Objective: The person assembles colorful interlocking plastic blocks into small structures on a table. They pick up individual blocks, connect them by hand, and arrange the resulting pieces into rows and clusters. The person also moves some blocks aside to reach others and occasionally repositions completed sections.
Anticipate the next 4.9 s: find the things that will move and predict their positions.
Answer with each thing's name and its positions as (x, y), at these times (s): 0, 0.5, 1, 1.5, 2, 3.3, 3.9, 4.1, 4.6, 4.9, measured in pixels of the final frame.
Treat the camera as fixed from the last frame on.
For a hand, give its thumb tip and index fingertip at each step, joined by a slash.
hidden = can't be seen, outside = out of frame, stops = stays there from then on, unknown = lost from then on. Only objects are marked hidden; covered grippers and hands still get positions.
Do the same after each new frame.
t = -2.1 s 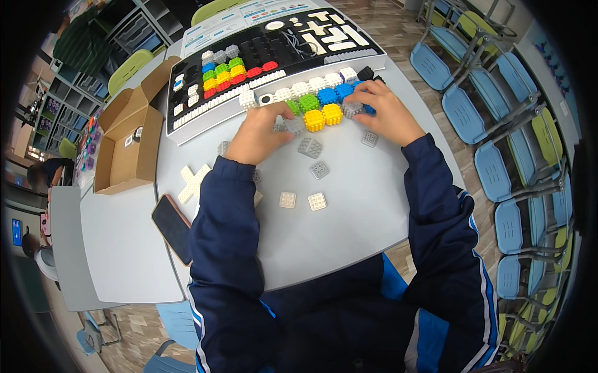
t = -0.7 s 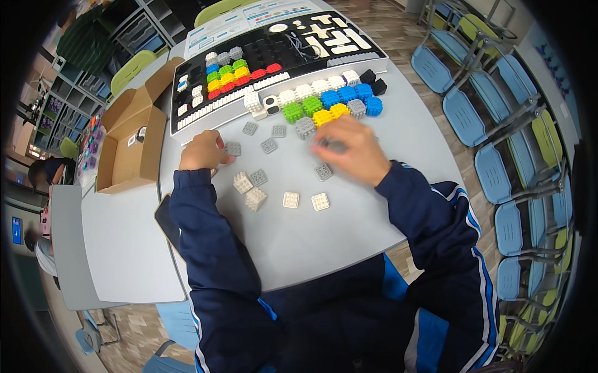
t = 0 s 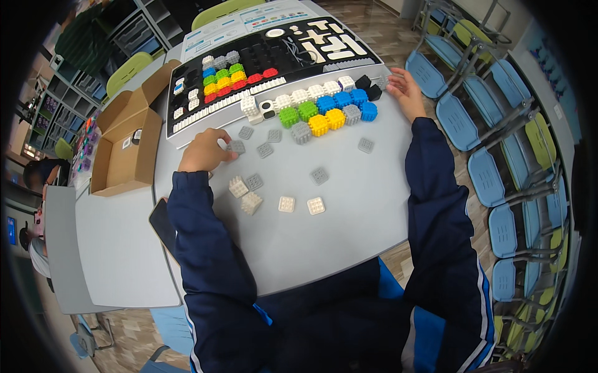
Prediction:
gray studded wedge block: (236, 147) (270, 138) (331, 140) (382, 91) stops
white studded wedge block: (237, 186) (237, 186) (237, 186) (237, 186) (237, 186) (369, 90) (379, 104) stops
white studded wedge block: (250, 202) (250, 202) (250, 202) (250, 202) (250, 202) (251, 199) (250, 197) (270, 212) (302, 197) (405, 85)
left hand: (232, 160)/(224, 146) (264, 145)/(269, 130) (304, 139)/(313, 159) (231, 128)/(227, 133) (177, 201)/(171, 190) (256, 206)/(247, 192) (253, 205)/(248, 190) (259, 210)/(271, 199) (276, 221)/(293, 219) (238, 198)/(264, 202)
right hand: (386, 87)/(389, 70) (381, 81)/(377, 61) (340, 139)/(324, 120) (384, 100)/(384, 81) (386, 93)/(383, 63) (365, 102)/(366, 79) (383, 108)/(383, 88) (329, 159)/(325, 131) (314, 198)/(304, 179) (400, 93)/(404, 76)

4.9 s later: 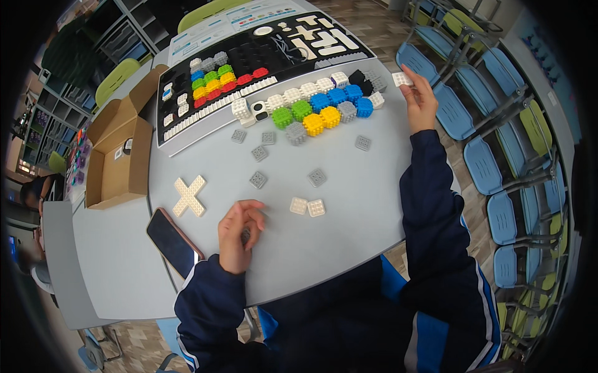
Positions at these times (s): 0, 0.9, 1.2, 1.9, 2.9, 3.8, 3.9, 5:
white studded wedge block: (402, 79) (387, 98) stops
gray square plate: (260, 153) (260, 153) (260, 153) (258, 151) (245, 153) hidden hidden hidden
left hand: (236, 204)/(263, 205) (251, 191)/(241, 185) (263, 187)/(249, 179) (262, 157)/(253, 147) (252, 161)/(237, 148) (237, 170)/(214, 145) (236, 170)/(214, 145) (245, 167)/(245, 161)
right hand: (397, 87)/(401, 70) (362, 124)/(367, 114) (353, 153)/(352, 138) (316, 188)/(307, 177) (272, 145)/(260, 137) (255, 157)/(229, 150) (254, 158)/(229, 151) (243, 191)/(218, 181)

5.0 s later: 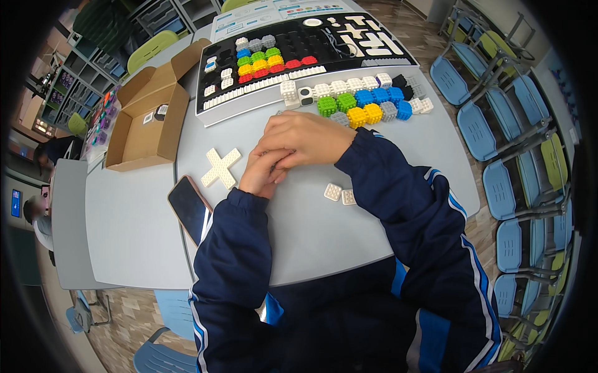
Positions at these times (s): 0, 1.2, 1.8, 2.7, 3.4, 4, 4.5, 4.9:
left hand: (284, 147)/(284, 142) (284, 142)/(291, 140) (286, 132)/(297, 136) (291, 140)/(298, 141) (272, 133)/(298, 139) (284, 148)/(299, 141) (293, 151)/(310, 137) (301, 163)/(312, 142)
right hand: (281, 169)/(258, 155) (288, 158)/(271, 145) (339, 69)/(334, 53) (354, 75)/(345, 58) (319, 126)/(296, 99) (295, 167)/(277, 153) (335, 68)/(331, 55) (331, 72)/(328, 58)

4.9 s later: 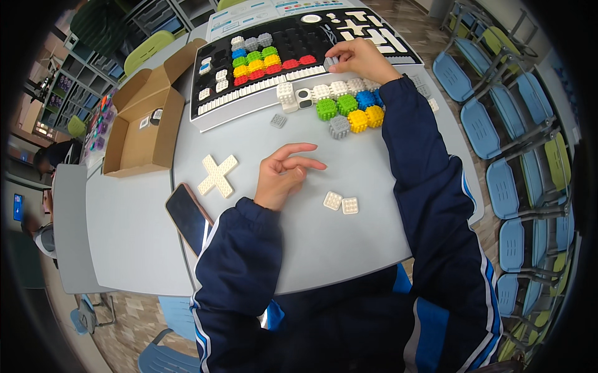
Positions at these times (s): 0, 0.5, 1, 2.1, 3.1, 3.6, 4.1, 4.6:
left hand: (300, 169)/(312, 147) (296, 152)/(312, 148) (298, 150)/(313, 150) (330, 202)/(338, 181) (328, 195)/(334, 181) (325, 174)/(331, 166) (327, 177)/(333, 171) (326, 179)/(331, 172)
right hand: (331, 72)/(327, 57) (337, 69)/(322, 56) (336, 67)/(321, 54) (361, 69)/(337, 68) (366, 67)/(350, 65) (329, 66)/(336, 64) (325, 67)/(338, 56) (326, 69)/(337, 54)

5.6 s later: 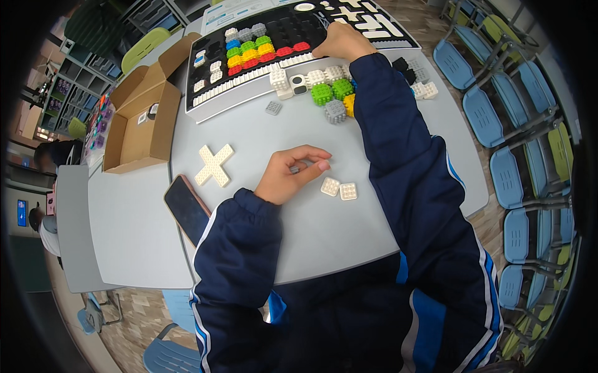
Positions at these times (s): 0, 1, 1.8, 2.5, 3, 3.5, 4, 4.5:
left hand: (324, 166)/(328, 160) (324, 165)/(330, 159) (324, 164)/(329, 160) (324, 164)/(329, 160) (324, 165)/(329, 160) (323, 165)/(328, 160) (323, 165)/(328, 161) (262, 124)/(299, 125)
right hand: (317, 57)/(327, 44) (340, 44)/(351, 34) (341, 48)/(344, 36) (329, 55)/(332, 31) (331, 50)/(330, 28) (330, 50)/(334, 41) (337, 46)/(336, 35) (312, 41)/(311, 30)

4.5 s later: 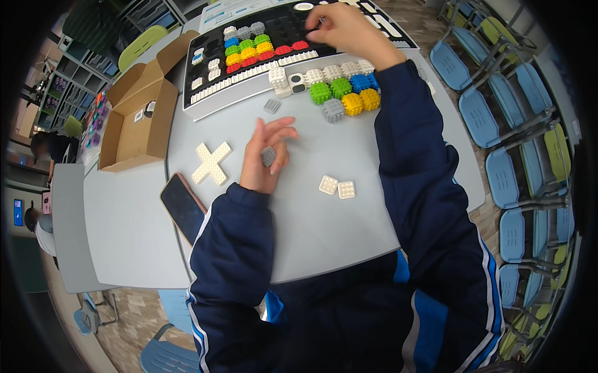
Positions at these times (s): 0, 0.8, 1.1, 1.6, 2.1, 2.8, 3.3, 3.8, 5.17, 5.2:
left hand: (261, 121)/(297, 123) (237, 122)/(265, 111) (248, 119)/(266, 109) (261, 126)/(272, 112) (266, 126)/(271, 114) (268, 122)/(274, 121) (238, 129)/(235, 125) (247, 128)/(246, 125) (245, 127)/(247, 117) (245, 126)/(247, 117)
right hand: (312, 40)/(311, 29) (271, 125)/(268, 118) (274, 122)/(274, 118) (272, 127)/(268, 117) (278, 122)/(272, 112) (282, 126)/(275, 118) (273, 130)/(258, 119) (279, 141)/(268, 136) (253, 133)/(250, 116) (252, 131)/(249, 113)

